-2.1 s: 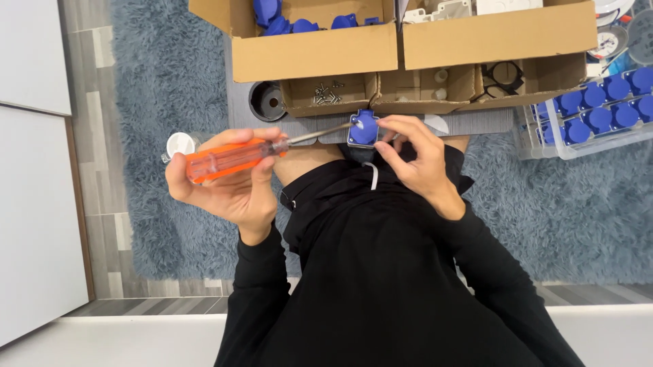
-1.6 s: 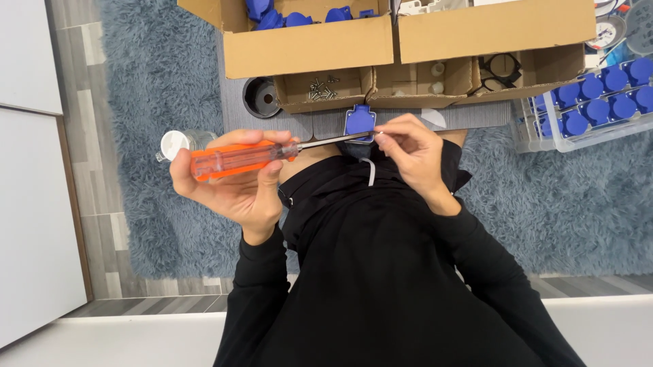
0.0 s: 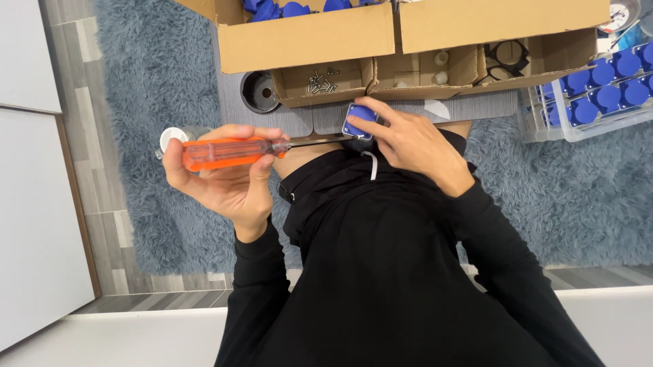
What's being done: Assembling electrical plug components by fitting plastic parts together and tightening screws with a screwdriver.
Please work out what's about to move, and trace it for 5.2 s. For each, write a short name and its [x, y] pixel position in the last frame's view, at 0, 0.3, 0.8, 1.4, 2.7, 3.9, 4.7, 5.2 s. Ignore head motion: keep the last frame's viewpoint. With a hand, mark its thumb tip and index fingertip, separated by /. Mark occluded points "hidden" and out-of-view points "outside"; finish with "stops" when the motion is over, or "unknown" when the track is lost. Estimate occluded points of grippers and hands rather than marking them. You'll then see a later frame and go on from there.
orange-handled screwdriver: [260, 149] [275, 145] [306, 118] [333, 123] [334, 125] stops
left hand: [267, 148]/[167, 140] [289, 148]/[199, 132] [323, 124]/[269, 86] [326, 132]/[336, 98] [331, 132]/[339, 95] [346, 139]/[334, 99] [344, 145]/[336, 101] [343, 136]/[340, 104]
right hand: [383, 134]/[351, 119] [364, 132]/[359, 105] stops

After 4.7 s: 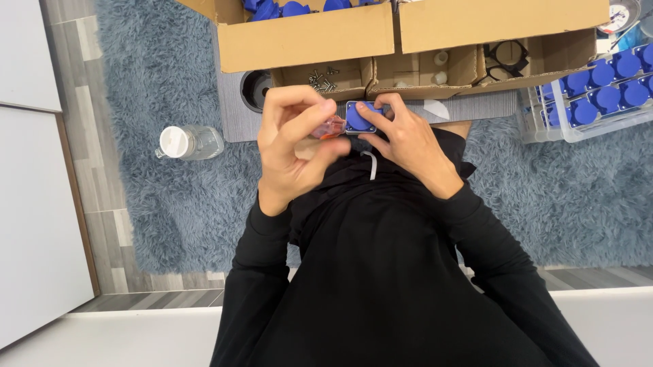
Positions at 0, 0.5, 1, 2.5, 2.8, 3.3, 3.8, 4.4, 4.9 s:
left hand: [342, 144]/[333, 99] [340, 134]/[337, 102] [330, 128]/[331, 93] [344, 137]/[340, 101] [342, 135]/[339, 101] [346, 136]/[337, 96] [346, 134]/[332, 96] [324, 137]/[333, 112] [338, 139]/[329, 104]

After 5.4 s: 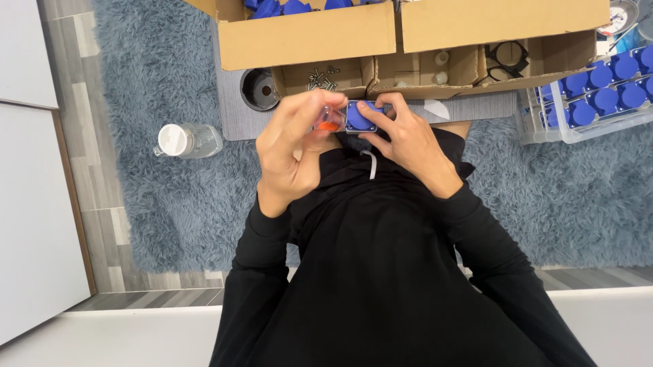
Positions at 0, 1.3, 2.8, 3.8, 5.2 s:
orange-handled screwdriver: [329, 121] [334, 122] [267, 133] [329, 120] [312, 128]
white socket box with blue lid: [362, 116] [362, 116] [375, 124] [381, 136] [381, 140]
left hand: [328, 131]/[324, 94] [337, 134]/[331, 93] [251, 131]/[201, 129] [322, 126]/[310, 117] [387, 169]/[369, 124]
right hand: [364, 131]/[358, 104] [364, 131]/[358, 104] [375, 140]/[379, 115] [379, 151]/[392, 120] [389, 164]/[404, 109]

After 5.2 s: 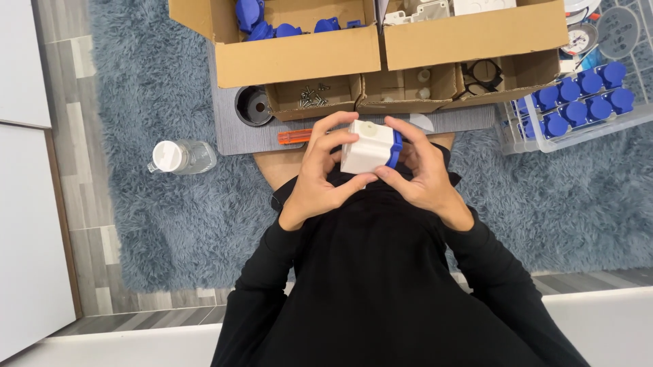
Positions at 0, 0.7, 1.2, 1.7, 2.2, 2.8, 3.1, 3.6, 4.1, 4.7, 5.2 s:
white socket box with blue lid: [370, 148] [371, 149] [374, 150] [373, 147] [371, 153] [371, 151] [369, 154] [370, 151] [365, 156] [372, 157] [524, 116]
left hand: [376, 175]/[359, 133] [365, 176]/[353, 117] [371, 179]/[356, 116] [370, 172]/[358, 122] [366, 175]/[355, 119] [374, 180]/[359, 126] [352, 165]/[350, 117] [363, 176]/[360, 127] [350, 161]/[354, 119] [376, 182]/[370, 145] [375, 179]/[374, 141]
right hand: [378, 170]/[391, 119] [371, 184]/[386, 121] [376, 174]/[385, 122] [386, 171]/[391, 110] [376, 173]/[381, 130] [380, 168]/[385, 116] [372, 176]/[382, 127] [376, 188]/[385, 114] [369, 183]/[372, 138] [381, 172]/[385, 122] [511, 134]/[543, 96]

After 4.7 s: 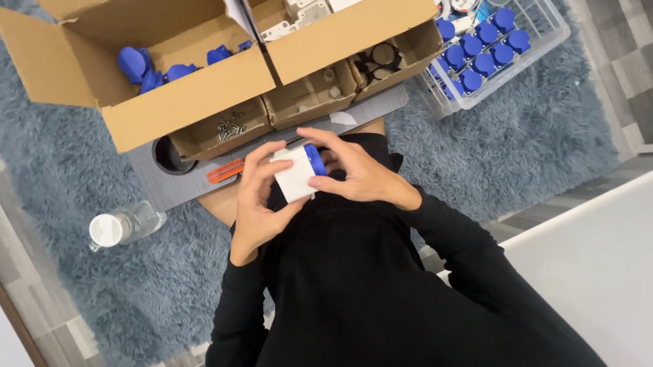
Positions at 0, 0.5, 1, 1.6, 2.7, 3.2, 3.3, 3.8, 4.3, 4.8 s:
orange-handled screwdriver: [238, 166] [238, 166] [238, 166] [238, 166] [238, 166] [238, 166] [238, 166] [238, 166] [238, 166] [263, 167]
white socket box with blue lid: [299, 171] [428, 89] [485, 34] hidden hidden hidden hidden hidden hidden hidden
blue socket cover with black terminal core: hidden hidden hidden hidden hidden hidden hidden [297, 178] [325, 161] [336, 151]
left hand: [311, 194]/[292, 162] [311, 190]/[298, 155] [309, 192]/[301, 161] [266, 176]/[259, 152] unknown
right hand: [312, 183]/[302, 133] [423, 109]/[438, 67] [499, 27]/[502, 27] [448, 63]/[449, 66] [438, 62]/[441, 74] [478, 27]/[478, 19] [470, 37]/[466, 30] [343, 169]/[331, 139] [320, 177]/[317, 143] [334, 162]/[329, 135]

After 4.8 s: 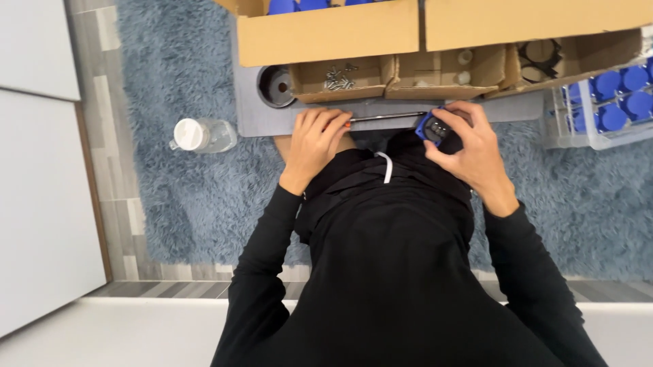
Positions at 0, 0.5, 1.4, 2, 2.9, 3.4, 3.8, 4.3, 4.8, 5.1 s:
orange-handled screwdriver: [350, 121] [259, 155] [243, 105] [251, 103] stops
blue socket cover with black terminal core: [435, 128] [425, 129] [386, 119] stops
black rubber gasket: hidden hidden hidden hidden hidden [553, 81] [391, 125] [388, 115] stops
left hand: [349, 125]/[350, 112] [258, 160]/[255, 150] [253, 105]/[242, 100] [255, 112]/[238, 104] [394, 137]/[390, 110] [385, 129]/[374, 104] [385, 131]/[386, 118] [375, 120]/[380, 121] stops
right hand: [426, 139]/[435, 110] [415, 143]/[422, 114] [416, 141]/[419, 115] [528, 58]/[544, 77] [552, 47]/[553, 30] [562, 87]/[571, 67] [411, 129]/[407, 126] [403, 126]/[400, 122] stops

